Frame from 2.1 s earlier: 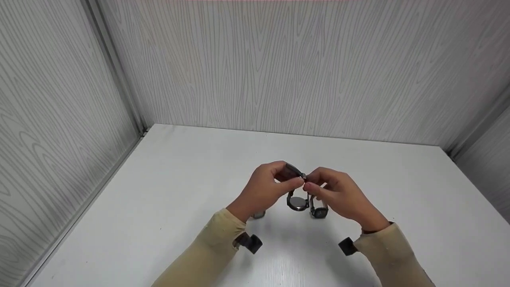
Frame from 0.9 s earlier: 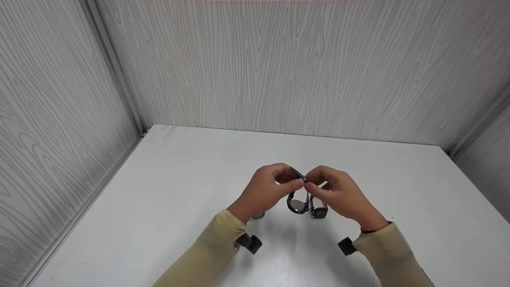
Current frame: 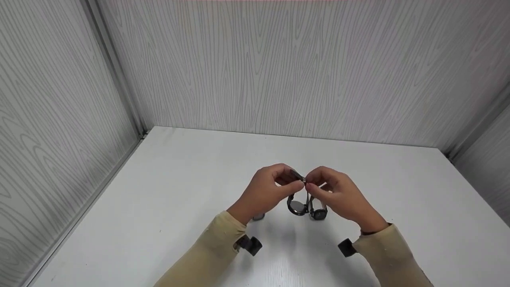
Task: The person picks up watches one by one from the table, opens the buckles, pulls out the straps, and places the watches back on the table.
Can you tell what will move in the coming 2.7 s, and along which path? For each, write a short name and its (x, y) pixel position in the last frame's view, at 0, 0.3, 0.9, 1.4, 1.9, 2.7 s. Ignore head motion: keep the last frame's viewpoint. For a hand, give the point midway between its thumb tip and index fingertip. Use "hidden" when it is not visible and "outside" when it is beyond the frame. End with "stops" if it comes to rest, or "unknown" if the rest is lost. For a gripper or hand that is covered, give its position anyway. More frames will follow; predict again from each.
left hand: (299, 179) (299, 181) (300, 181) (299, 178) (300, 179) (285, 167)
right hand: (301, 183) (300, 182) (301, 183) (299, 182) (299, 184) (307, 171)

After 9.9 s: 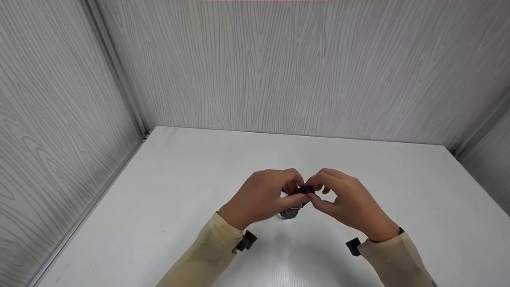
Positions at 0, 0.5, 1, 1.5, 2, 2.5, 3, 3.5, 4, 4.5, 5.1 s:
small dark brown-strap watch: (300, 197) (301, 198) (300, 200) (297, 212) (300, 217) (299, 220) (290, 227) (289, 227) (294, 217) (300, 219) (292, 213)
left hand: (300, 190) (299, 193) (300, 198) (302, 199) (303, 197) (302, 199) (301, 209) (300, 209) (301, 204) (304, 198) (300, 198)
right hand: (304, 189) (303, 192) (305, 196) (307, 196) (308, 195) (308, 196) (307, 209) (306, 210) (308, 203) (309, 197) (301, 197)

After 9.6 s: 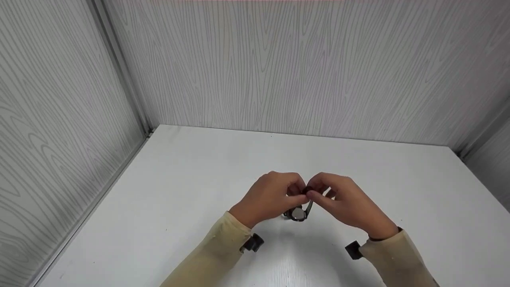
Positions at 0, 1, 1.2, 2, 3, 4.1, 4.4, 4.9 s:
right hand: (302, 191) (302, 189) (302, 189) (302, 190) (304, 185) (313, 186) stops

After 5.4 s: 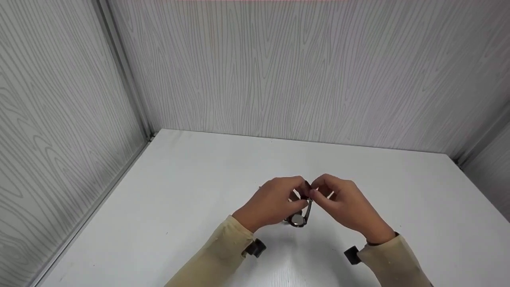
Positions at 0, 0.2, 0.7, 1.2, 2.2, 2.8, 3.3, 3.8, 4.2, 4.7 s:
small dark brown-strap watch: (300, 216) (300, 216) (295, 214) (300, 218) (301, 218) (302, 216) (303, 213) (305, 204) stops
left hand: (303, 196) (305, 196) (304, 199) (307, 196) (305, 194) (307, 190) (311, 194) (310, 184) (309, 183) (305, 178)

